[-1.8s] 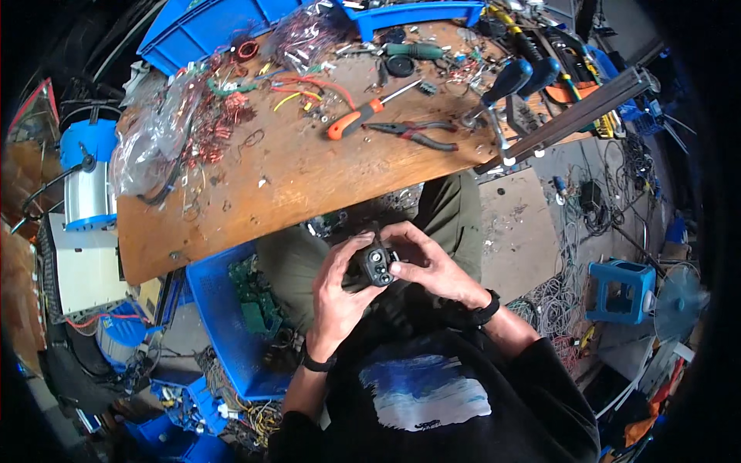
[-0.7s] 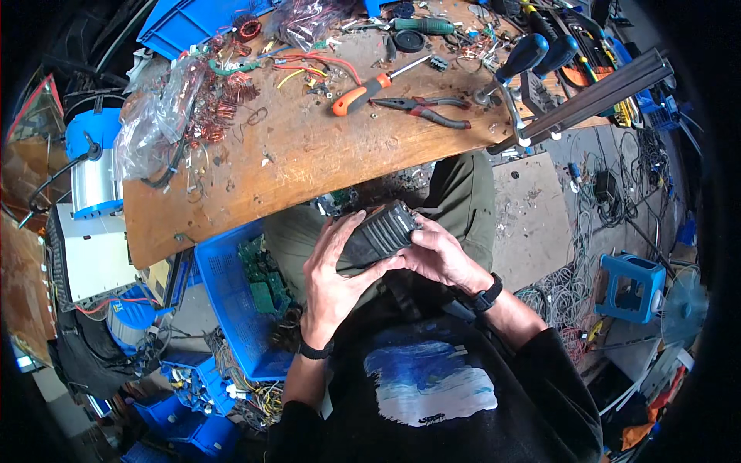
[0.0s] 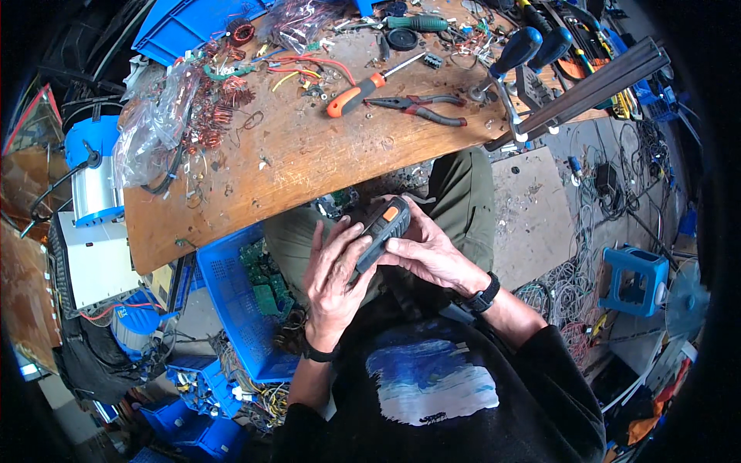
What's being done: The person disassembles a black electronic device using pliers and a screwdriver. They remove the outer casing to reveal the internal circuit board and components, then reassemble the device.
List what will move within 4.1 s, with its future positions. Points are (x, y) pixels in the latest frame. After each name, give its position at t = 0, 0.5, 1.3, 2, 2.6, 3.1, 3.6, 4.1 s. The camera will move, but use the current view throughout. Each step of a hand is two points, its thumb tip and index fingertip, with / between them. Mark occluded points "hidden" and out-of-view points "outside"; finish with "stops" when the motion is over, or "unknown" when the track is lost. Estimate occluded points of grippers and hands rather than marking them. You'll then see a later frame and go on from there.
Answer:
black walkie-talkie with strap: (382, 233) (383, 241) (386, 242) (374, 233) (354, 243) (275, 273) (267, 295) (299, 247)
left hand: (374, 258)/(362, 237) (378, 265)/(362, 246) (378, 266)/(360, 247) (377, 262)/(342, 228) (361, 266)/(328, 235) (233, 292)/(252, 259) (233, 319)/(247, 287) (279, 267)/(263, 239)
right hand: (390, 241)/(380, 203) (391, 260)/(377, 201) (393, 259)/(379, 198) (389, 240)/(381, 205) (434, 260)/(427, 214) unknown

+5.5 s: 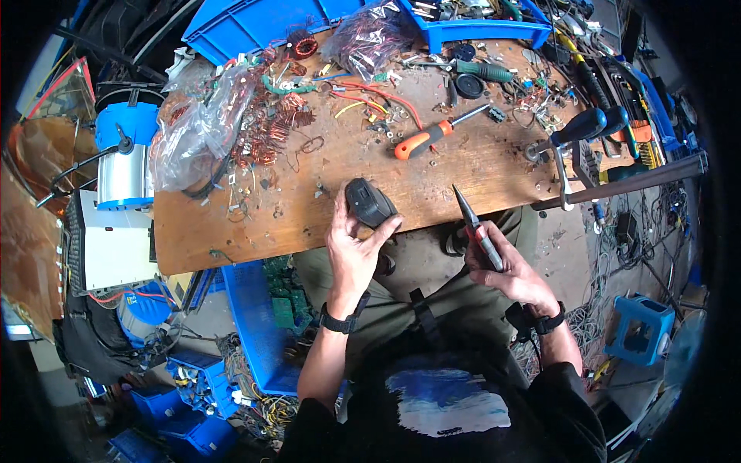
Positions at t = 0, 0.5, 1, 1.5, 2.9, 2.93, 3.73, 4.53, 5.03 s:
black walkie-talkie with strap: (369, 204) (358, 204) (358, 207) (358, 207) (396, 219) (397, 220) (407, 222) (414, 232) (413, 227)
red and gray needle-nose pliers: (478, 230) (458, 247) (435, 245) (437, 228) (472, 259) (472, 261) (461, 284) (465, 286) (447, 285)
left hand: (393, 218)/(361, 181) (352, 187)/(336, 185) (344, 188)/(333, 186) (348, 188)/(337, 188) (419, 230)/(387, 193) (420, 231)/(386, 193) (422, 235)/(398, 195) (418, 240)/(409, 211) (422, 233)/(404, 205)
right hand: (476, 277)/(467, 238) (477, 281)/(464, 251) (454, 277)/(449, 238) (465, 250)/(456, 213) (486, 303)/(461, 265) (486, 304)/(461, 266) (494, 328)/(437, 296) (496, 316)/(442, 313) (460, 331)/(425, 301)

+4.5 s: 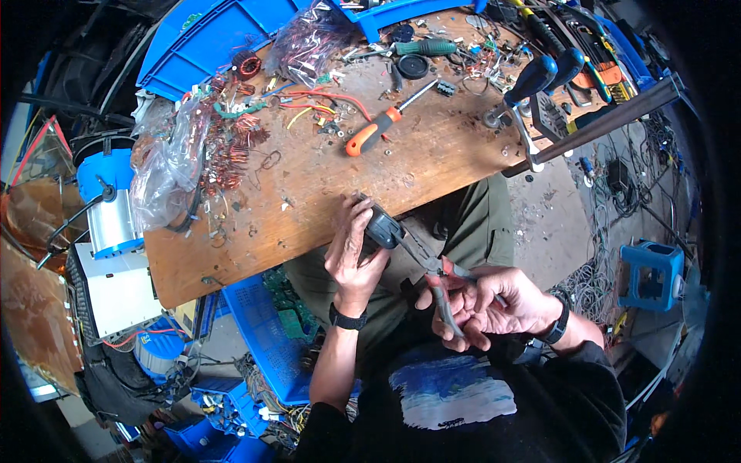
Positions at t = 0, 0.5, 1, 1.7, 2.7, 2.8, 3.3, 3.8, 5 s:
black walkie-talkie with strap: (380, 226) (378, 221) (387, 205) (379, 193) (374, 198) (375, 198) (378, 200) (381, 200) (337, 215)
red and gray needle-nose pliers: (439, 271) (420, 273) (470, 231) (449, 199) (431, 197) (431, 197) (426, 197) (425, 197) (427, 232)
left hand: (388, 232)/(368, 206) (391, 225)/(363, 201) (397, 218)/(378, 181) (395, 214)/(381, 167) (391, 220)/(381, 173) (391, 221)/(380, 174) (395, 220)/(381, 176) (397, 218)/(383, 174) (366, 233)/(326, 190)
right hand: (476, 296)/(420, 303) (441, 317)/(401, 293) (479, 276)/(459, 240) (462, 208)/(467, 191) (434, 207)/(442, 187) (434, 208)/(442, 189) (429, 205)/(446, 186) (430, 204)/(445, 186) (421, 270)/(397, 241)

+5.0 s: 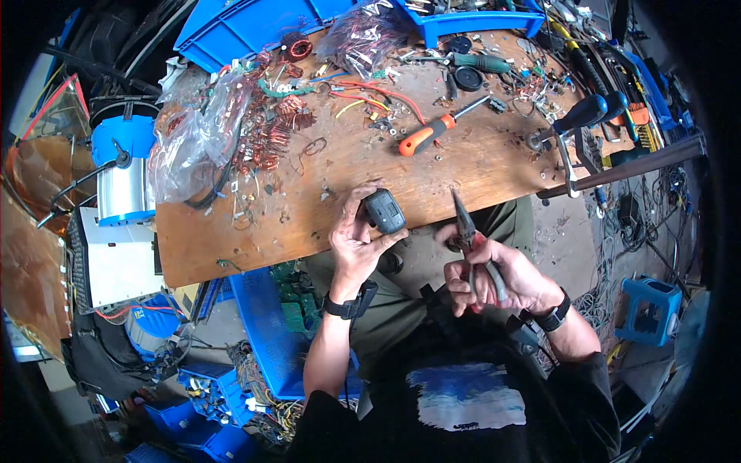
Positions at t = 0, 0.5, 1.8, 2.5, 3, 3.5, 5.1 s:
black walkie-talkie with strap: (382, 212) (384, 207) (364, 204) (347, 192) (366, 203) (381, 210) (364, 179)
red and gray needle-nose pliers: (472, 241) (471, 236) (483, 220) (475, 191) (454, 244) (477, 191) (478, 169)
orange and gray screwdriver: (442, 124) (442, 124) (442, 124) (442, 124) (442, 124) (442, 124) (460, 218)
left hand: (408, 234)/(374, 185) (408, 226)/(375, 182) (379, 217)/(351, 182) (339, 186)/(321, 170) (351, 202)/(336, 176) (377, 228)/(360, 196) (394, 234)/(370, 209)
right hand: (465, 277)/(441, 246) (488, 276)/(477, 236) (500, 257)/(481, 220) (493, 218)/(488, 187) (472, 267)/(453, 242) (491, 220)/(488, 188) (469, 234)/(473, 215)

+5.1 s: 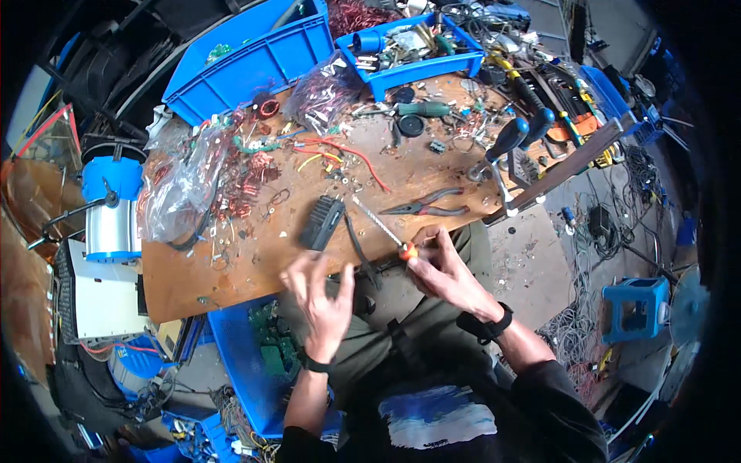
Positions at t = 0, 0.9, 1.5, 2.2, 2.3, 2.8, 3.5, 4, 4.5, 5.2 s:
orange and gray screwdriver: (404, 249) (405, 317) (408, 318) (397, 306) (399, 307) (397, 317) (434, 306) (432, 325) (438, 353) (427, 375)
left hand: (348, 268)/(325, 247) (355, 301)/(373, 306) (379, 306)/(398, 302) (382, 299)/(392, 296) (382, 300)/(391, 297) (341, 301)/(359, 292) (393, 330)/(389, 317) (394, 343)/(393, 329) (407, 361)/(406, 348) (407, 383)/(409, 371)
right hand: (413, 262)/(417, 246) (414, 330)/(400, 322) (418, 317)/(402, 327) (401, 313)/(392, 310) (401, 314)/(396, 312) (403, 320)/(400, 317) (443, 316)/(433, 299) (445, 333)/(433, 315) (443, 364)/(438, 341) (437, 368)/(434, 358)

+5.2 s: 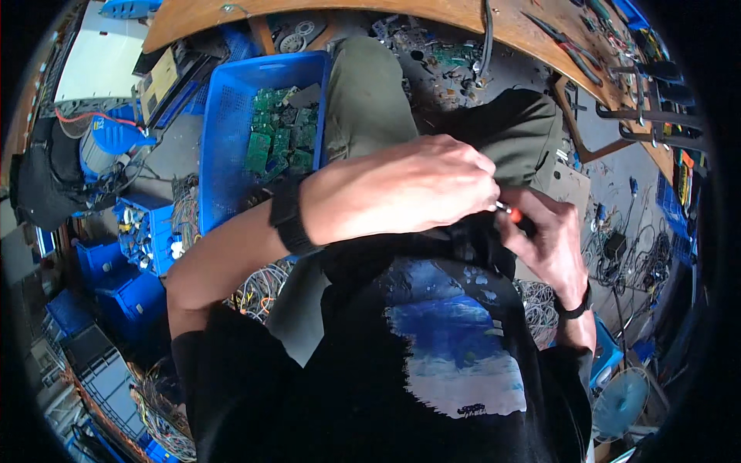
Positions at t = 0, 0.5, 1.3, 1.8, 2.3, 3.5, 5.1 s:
orange and gray screwdriver: (509, 212) (501, 199) (471, 129) (668, 234) (573, 132) (559, 52) (527, 68)
left hand: (475, 207)/(485, 192) (442, 197)/(457, 183) (275, 119)/(274, 116) (243, 141)/(244, 130) outside outside outside
right hand: (504, 219)/(507, 203) (494, 210)/(499, 188) (595, 171)/(575, 167) (660, 240)/(656, 227) (578, 167)/(589, 145) (576, 76)/(602, 74) (543, 73)/(518, 74)

